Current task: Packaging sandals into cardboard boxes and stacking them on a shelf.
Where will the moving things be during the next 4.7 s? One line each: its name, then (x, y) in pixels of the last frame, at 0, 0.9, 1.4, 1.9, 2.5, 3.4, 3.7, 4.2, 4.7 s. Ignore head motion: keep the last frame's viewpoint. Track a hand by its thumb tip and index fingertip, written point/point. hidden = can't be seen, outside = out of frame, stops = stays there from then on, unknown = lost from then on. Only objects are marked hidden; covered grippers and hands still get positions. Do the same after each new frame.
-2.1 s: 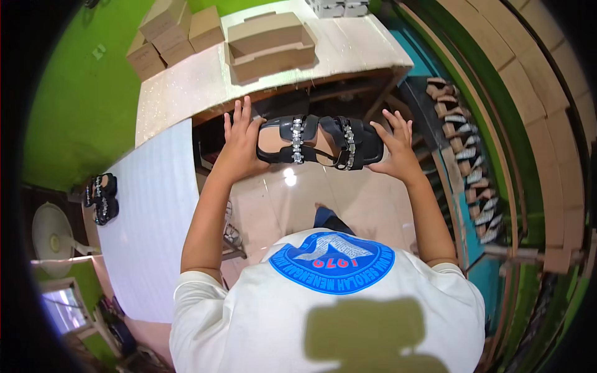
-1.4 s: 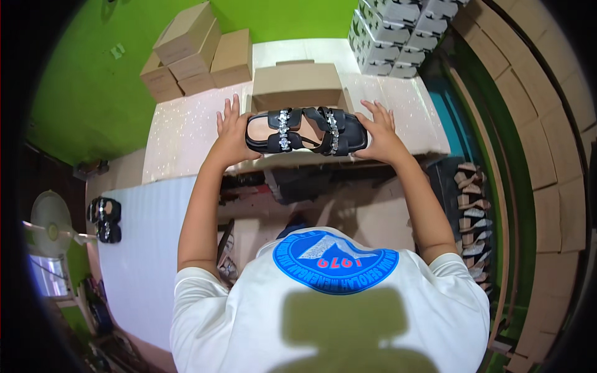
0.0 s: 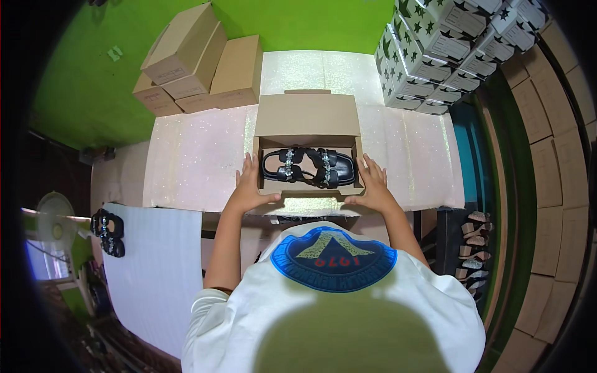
brown cardboard shoebox: (308, 154) (308, 151) (309, 147) (310, 142) (308, 157) (309, 159) (309, 159) (308, 160) (303, 141)
left hand: (279, 198)/(252, 152) (275, 184)/(254, 158) (281, 126)/(265, 104) (293, 104)/(282, 79) (291, 179)/(288, 169) (282, 193)/(270, 164) (268, 191)/(259, 168) (264, 183)/(255, 165) (268, 136)/(259, 119)
right hand: (344, 204)/(358, 158) (349, 182)/(357, 159) (328, 121)/(338, 98) (318, 87)/(324, 87) (327, 180)/(329, 174) (339, 191)/(343, 165) (350, 190)/(356, 164) (348, 180)/(358, 160) (335, 143)/(334, 121)

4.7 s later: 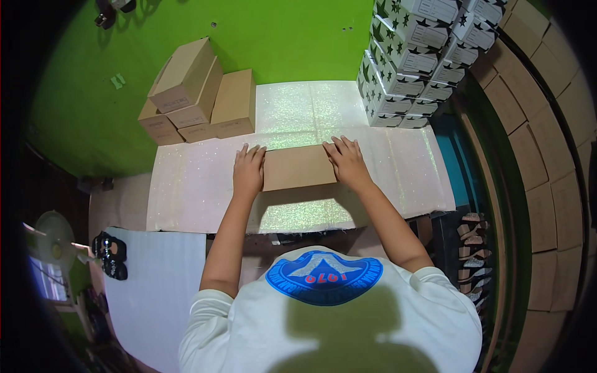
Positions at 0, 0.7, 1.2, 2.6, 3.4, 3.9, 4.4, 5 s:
brown cardboard shoebox: (298, 167) (304, 169) (420, 87) hidden hidden hidden hidden hidden
left hand: (267, 160)/(259, 145) (260, 191)/(269, 150) (344, 109)/(340, 32) unknown
right hand: (328, 162)/(325, 143) (347, 187)/(332, 155) (469, 137)/(480, 108) unknown

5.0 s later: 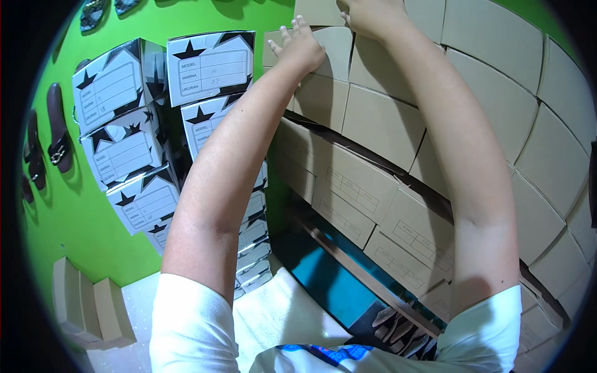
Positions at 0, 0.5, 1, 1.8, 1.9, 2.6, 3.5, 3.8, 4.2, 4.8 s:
brown cardboard shoebox: (322, 12) (318, 15) (314, 15) (314, 13) (316, 12) (308, 15) (309, 17) (313, 16) (303, 17) (315, 19)
left hand: (315, 45)/(299, 18) (318, 33)/(298, 20) (309, 23)/(295, 18) (308, 18)/(295, 23) (315, 22)/(299, 25) (355, 66)/(326, 38) unknown
right hand: (349, 14)/outside (336, 3)/outside (330, 4)/outside (333, 15)/(330, 7) (335, 15)/(334, 8) (328, 26)/outside (332, 32)/(327, 3) (340, 31)/(339, 6) (326, 28)/outside (336, 24)/(335, 7)

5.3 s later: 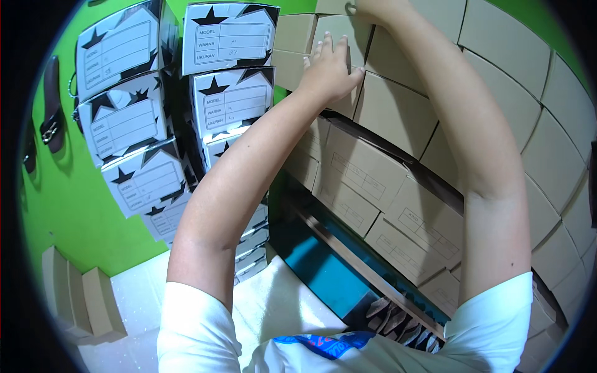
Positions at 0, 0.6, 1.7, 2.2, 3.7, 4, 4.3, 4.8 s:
brown cardboard shoebox: (103, 303) (103, 303) (98, 307) (123, 326) (183, 365) (187, 352) stops
left hand: (357, 69)/(335, 37) (266, 270)/(248, 240) unknown
right hand: (345, 12)/outside (246, 188)/(242, 162) (115, 342)/(99, 324) (151, 363)/(132, 346) (205, 340)/(204, 320) (207, 347)/(197, 327) (215, 338)/(203, 326) (221, 336)/(219, 323)

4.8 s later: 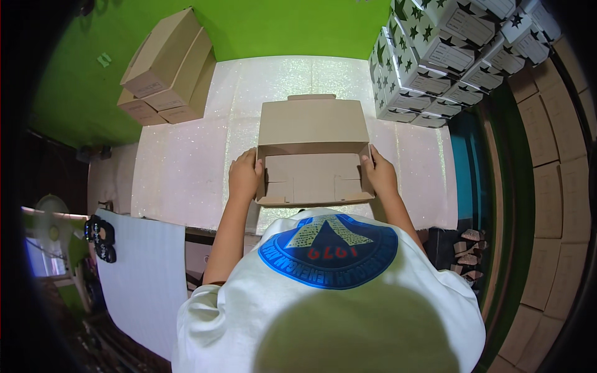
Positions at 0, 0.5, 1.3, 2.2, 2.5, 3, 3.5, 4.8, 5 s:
left hand: (259, 161)/(254, 149) (262, 161)/(258, 149) (284, 208)/(286, 200) (290, 206)/(280, 202) (271, 173)/(264, 164) (258, 158)/(252, 137) (256, 158)/(244, 132) (283, 193)/(251, 163) (283, 201)/(252, 166)
right hand: (368, 157)/(372, 145) (365, 158)/(369, 147) (353, 206)/(352, 198) (346, 201)/(354, 198) (361, 172)/(366, 162) (367, 156)/(363, 137) (366, 154)/(373, 130) (347, 197)/(354, 191) (350, 197)/(355, 186)

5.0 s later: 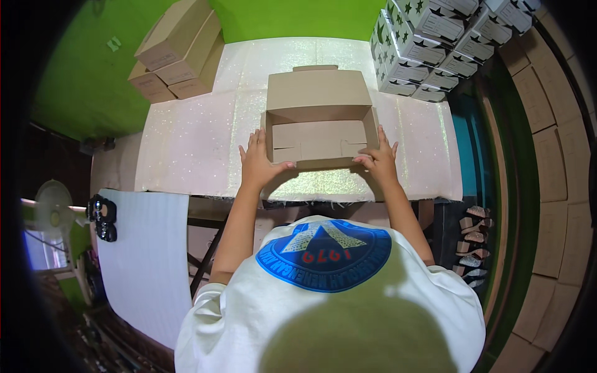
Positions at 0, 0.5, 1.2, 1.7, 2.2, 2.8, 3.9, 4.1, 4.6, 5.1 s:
black jeweled sandal pair: (106, 231) (106, 231) (106, 231) (106, 231) (106, 231) (106, 231) (108, 227) (109, 225) (113, 249) (128, 288)
left hand: (289, 163)/(259, 129) (251, 214)/(243, 196) (265, 279)/(262, 265) (248, 299)/(246, 286) (214, 322)/(210, 310) (187, 336)/(183, 326) (109, 231)/(100, 209) (109, 231)/(103, 208) (115, 255)/(106, 231) (130, 288)/(112, 272)
right hand: (355, 160)/(360, 150) (329, 216)/(336, 196) (302, 280)/(302, 263) (280, 307)/(278, 295) (241, 335)/(237, 327) (215, 344)/(209, 335) (127, 239)/(127, 217) (127, 236)/(127, 214) (139, 259)/(134, 241) (158, 293)/(154, 275)

